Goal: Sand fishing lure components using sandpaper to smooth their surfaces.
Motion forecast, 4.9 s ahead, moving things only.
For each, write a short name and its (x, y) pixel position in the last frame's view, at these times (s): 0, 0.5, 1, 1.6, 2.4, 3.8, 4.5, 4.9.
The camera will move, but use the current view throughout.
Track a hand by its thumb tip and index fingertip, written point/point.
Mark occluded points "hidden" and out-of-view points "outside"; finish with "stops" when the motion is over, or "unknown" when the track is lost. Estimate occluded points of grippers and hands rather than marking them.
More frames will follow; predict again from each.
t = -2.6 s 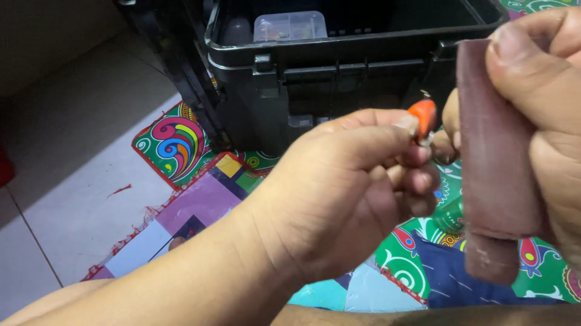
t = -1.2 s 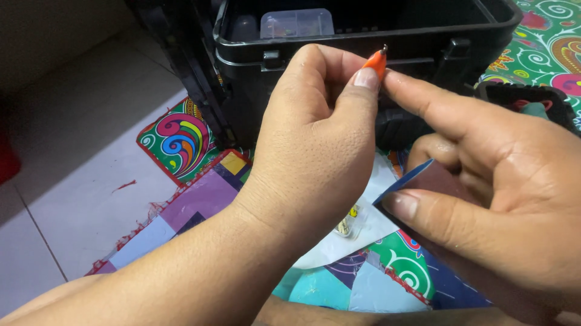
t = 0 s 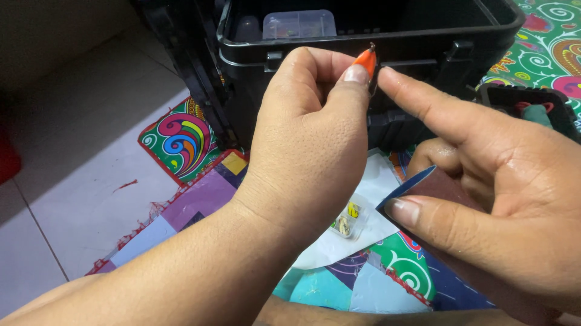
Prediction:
orange fishing lure: (365, 63) (372, 69) (326, 56) (328, 57) (333, 62) (401, 89) (387, 70) (405, 87)
folded reddish-brown sandpaper: (445, 192) (433, 194) (421, 213) (421, 213) (424, 193) (474, 199) (464, 198) (459, 202)
left hand: (355, 77)/(360, 80) (365, 84)/(369, 89) (319, 70)/(332, 72) (321, 71)/(333, 71) (325, 77)/(339, 74) (399, 112)/(412, 112) (378, 85)/(394, 87) (397, 103)/(403, 109)
right hand: (413, 222)/(388, 84) (399, 224)/(388, 76) (391, 243)/(368, 103) (390, 243)/(357, 116) (395, 223)/(372, 98) (453, 87)/(437, 101) (452, 99)/(442, 106) (450, 97)/(442, 112)

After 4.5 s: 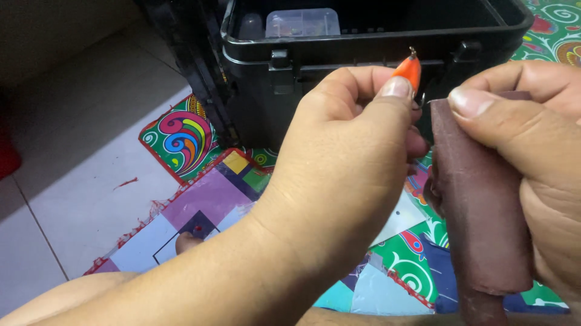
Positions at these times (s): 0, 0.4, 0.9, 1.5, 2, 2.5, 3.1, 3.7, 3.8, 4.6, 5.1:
orange fishing lure: (408, 73) (427, 91) (419, 96) (437, 115) (408, 90) (429, 114) (417, 89) (442, 109) (442, 110) (433, 97) (516, 158)
folded reddish-brown sandpaper: (481, 204) (476, 208) (500, 208) (476, 210) (481, 215) (469, 215) (484, 207) (473, 218) (470, 218) (478, 218) (500, 189)
left hand: (400, 89)/(413, 90) (418, 108)/(423, 113) (410, 114)/(407, 113) (427, 136)/(420, 135) (398, 105)/(394, 107) (420, 133)/(413, 134) (403, 109)/(394, 100) (432, 123)/(421, 122) (430, 127)/(421, 119) (422, 116)/(411, 107) (493, 190)/(492, 156)
right hand: (471, 103)/(459, 110) (468, 101)/(459, 116) (488, 101)/(473, 119) (462, 109)/(439, 123) (467, 112)/(445, 131) (455, 126)/(435, 135) (477, 107)/(462, 127) (457, 125)/(444, 130) (453, 123)/(438, 129) (468, 121)/(441, 131) (475, 95)/(463, 113)

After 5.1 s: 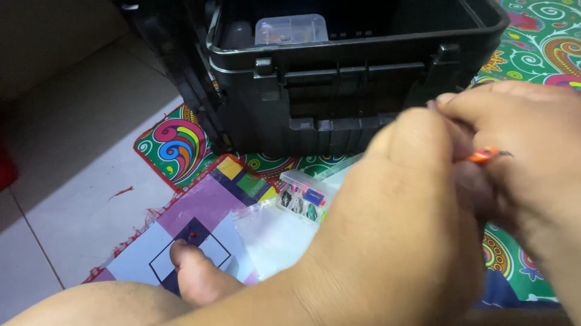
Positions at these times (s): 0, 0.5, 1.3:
orange fishing lure: (482, 156) (377, 96) (392, 110)
folded reddish-brown sandpaper: (481, 186) (438, 178) (429, 182)
left hand: (461, 188)/(460, 154) (368, 108)/(388, 106) (387, 128)/(414, 144)
right hand: (453, 95)/(443, 113) (440, 97)/(425, 104) (435, 104)/(433, 104)

